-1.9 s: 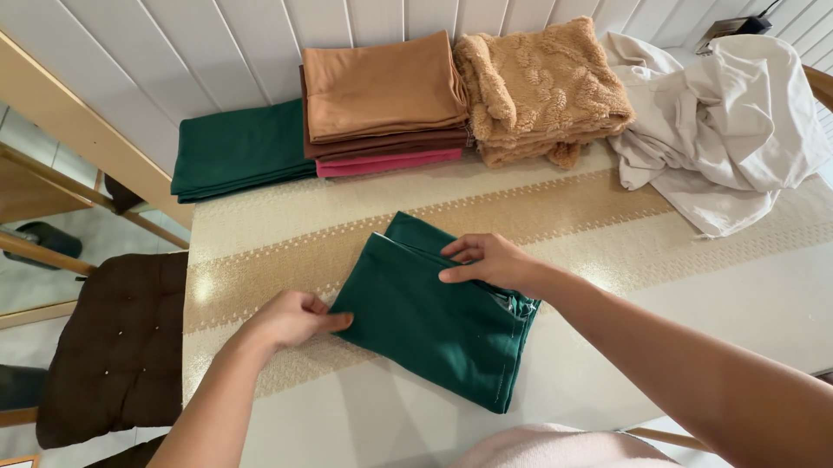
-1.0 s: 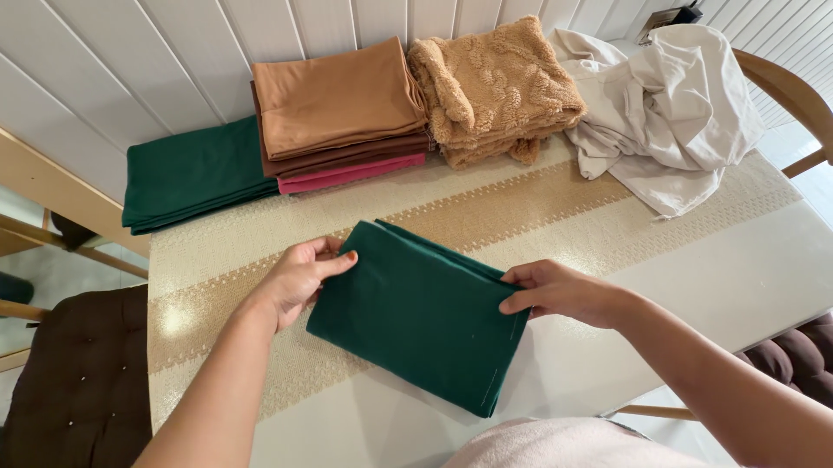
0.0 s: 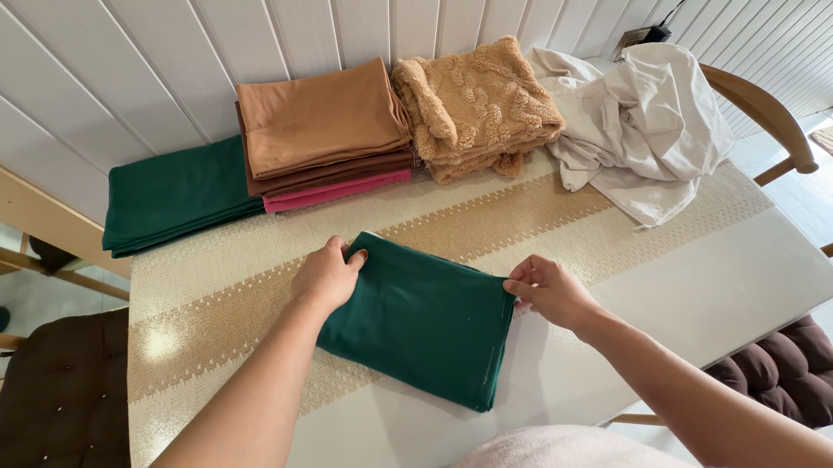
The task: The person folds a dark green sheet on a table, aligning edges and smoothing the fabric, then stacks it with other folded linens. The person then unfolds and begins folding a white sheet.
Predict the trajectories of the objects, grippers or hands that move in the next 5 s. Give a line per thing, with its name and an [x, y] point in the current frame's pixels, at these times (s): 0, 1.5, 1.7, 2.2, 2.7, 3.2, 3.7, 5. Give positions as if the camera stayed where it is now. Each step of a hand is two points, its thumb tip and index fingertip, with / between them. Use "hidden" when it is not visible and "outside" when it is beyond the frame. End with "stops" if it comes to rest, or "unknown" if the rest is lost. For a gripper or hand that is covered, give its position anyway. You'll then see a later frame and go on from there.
dark green sheet: [418, 320] [426, 306] [424, 308] [422, 306] [431, 307] [426, 310] [405, 301] [405, 297]
left hand: [361, 254]/[345, 252] [344, 313]/[349, 324] [346, 316]/[332, 334] [337, 305]/[310, 308] [409, 292]/[398, 250] [366, 257]/[333, 249] [328, 282]/[302, 259] [464, 286]/[458, 242]
right hand: [506, 284]/[514, 285] [381, 316]/[384, 262] [381, 317]/[384, 262] [382, 318]/[383, 264] [424, 318]/[428, 269] [476, 288]/[486, 251] [461, 258]/[473, 218] [483, 327]/[504, 323]

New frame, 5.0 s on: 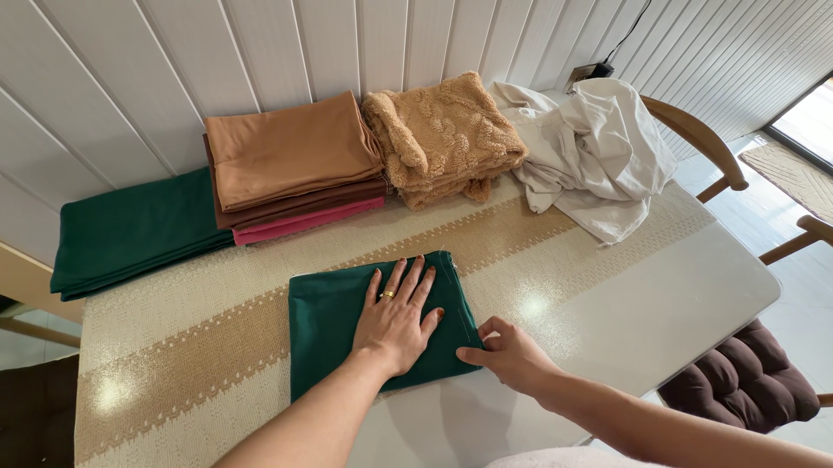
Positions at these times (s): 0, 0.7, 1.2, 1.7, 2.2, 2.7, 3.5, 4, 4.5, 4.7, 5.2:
left hand: [438, 310]/[430, 267] [483, 300]/[469, 252] [368, 339]/[344, 292] [340, 322]/[316, 286] [312, 286]/[301, 284] [306, 294]/[294, 286] [342, 279]/[335, 250] [354, 300]/[325, 262] [273, 366]/[314, 339] [278, 364]/[316, 340] [312, 337]/[327, 328]
right hand: [458, 351]/[478, 345] [472, 360]/[490, 339] [397, 342]/[404, 289] [396, 345]/[412, 285] [430, 269]/[431, 260] [436, 260]/[445, 260] [415, 268]/[402, 257] [410, 304]/[421, 253] [479, 325]/[442, 308] [476, 335]/[438, 319] [466, 287]/[448, 283]

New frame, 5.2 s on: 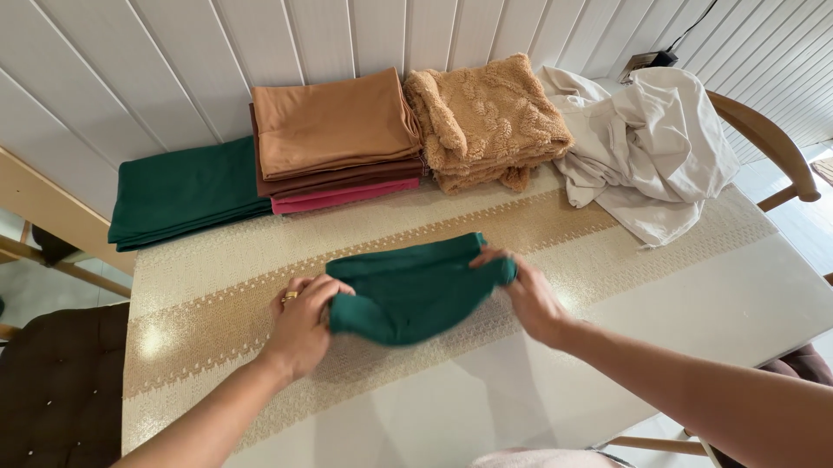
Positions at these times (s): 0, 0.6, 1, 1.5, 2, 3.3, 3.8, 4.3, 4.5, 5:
dark green sheet: [414, 291] [412, 302] [412, 302] [411, 315] stops
left hand: [343, 310]/[357, 303] [352, 288]/[332, 287] [348, 279]/[329, 265] [358, 290]/[348, 249] [405, 302]/[389, 257] [397, 286]/[383, 246] [402, 296]/[382, 253] [399, 297]/[379, 253] [395, 294]/[371, 252] [381, 288]/[360, 252]
right hand: [499, 278]/[480, 272] [477, 271]/[490, 258] [473, 286]/[493, 246] [456, 298]/[458, 254] [417, 313]/[431, 262] [457, 234]/[461, 239] [413, 312]/[425, 264] [417, 311]/[432, 264] [429, 296]/[442, 259] [429, 276]/[430, 272]

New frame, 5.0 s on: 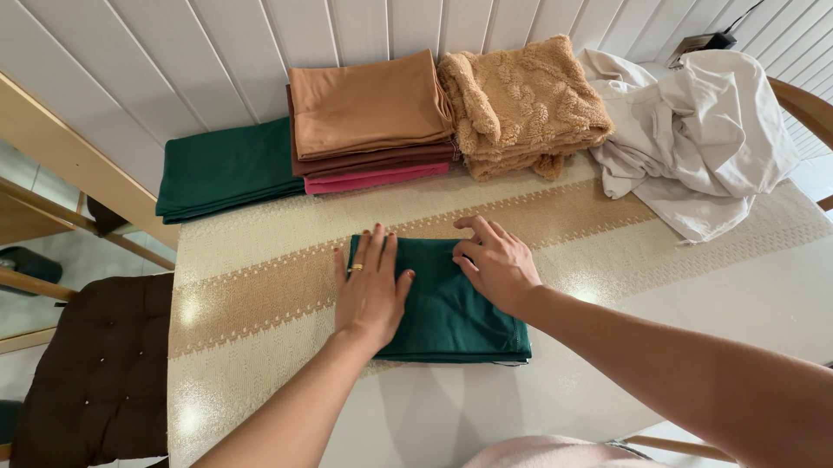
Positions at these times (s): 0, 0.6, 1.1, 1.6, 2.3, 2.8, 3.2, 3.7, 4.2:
left hand: [410, 271]/[391, 234] [383, 263]/[378, 240] [357, 233]/[346, 248] [375, 237]/[348, 235] [362, 239]/[336, 238] [340, 278]/[338, 284] [363, 319]/[344, 329] [345, 315]/[334, 288] [425, 289]/[398, 246]
right hand: [459, 262]/[459, 258] [499, 245]/[499, 244] [471, 264]/[482, 231] [442, 290]/[462, 243] [448, 286]/[496, 235] [476, 262]/[530, 228] [473, 275]/[513, 225] [456, 310]/[477, 257] [443, 310]/[466, 255]

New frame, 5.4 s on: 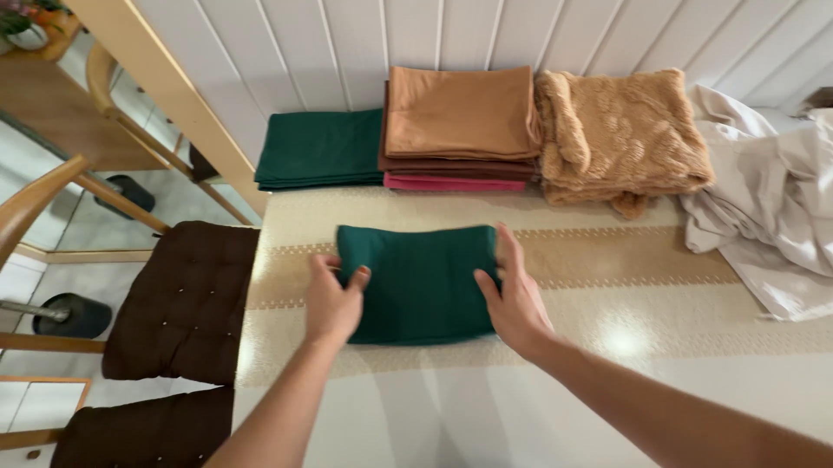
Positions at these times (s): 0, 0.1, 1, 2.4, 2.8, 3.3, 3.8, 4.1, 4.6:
dark green sheet: [416, 283] [385, 259] [318, 134] [294, 133] stops
white sheet: [797, 182] [797, 182] [797, 182] [797, 182] [797, 182] [799, 174] [725, 266] [625, 298] [577, 278]
left hand: [365, 268]/[339, 263] [326, 249]/[298, 242] [260, 118]/[241, 98] [630, 187]/[635, 181] [689, 215]/[683, 215] [727, 146]/[713, 176] [694, 210]/[686, 213] [560, 223]/[552, 229] [630, 219]/[579, 243]
right hand: [479, 270]/[502, 225] [448, 241]/[435, 223] [356, 141]/[356, 132] [664, 185]/[662, 186] [774, 198]/outside outside outside [712, 249]/[704, 225] [654, 274]/[628, 275]

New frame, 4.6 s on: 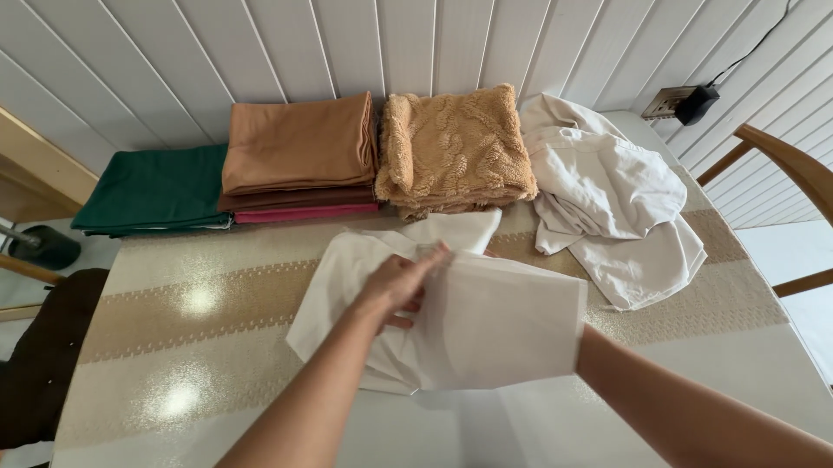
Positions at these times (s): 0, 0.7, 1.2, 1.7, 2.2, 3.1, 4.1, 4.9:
white sheet: [442, 306] [382, 306] [345, 313] [305, 315] [293, 316] [289, 370] [286, 385] [302, 353]
left hand: [443, 253]/[417, 277] [285, 328]/[296, 299] [243, 307]/[254, 300] [114, 352]/[76, 325] [255, 311]/[269, 276] [151, 341]/[145, 322] [196, 303]/[193, 290] [208, 352]/[187, 313]
right hand: [495, 298]/[480, 300] [479, 285]/[531, 228] [370, 241]/[368, 241] [510, 306]/[553, 329] [370, 302]/[373, 259] [494, 302]/[494, 289] [433, 326]/[432, 328] [447, 351]/[484, 317]

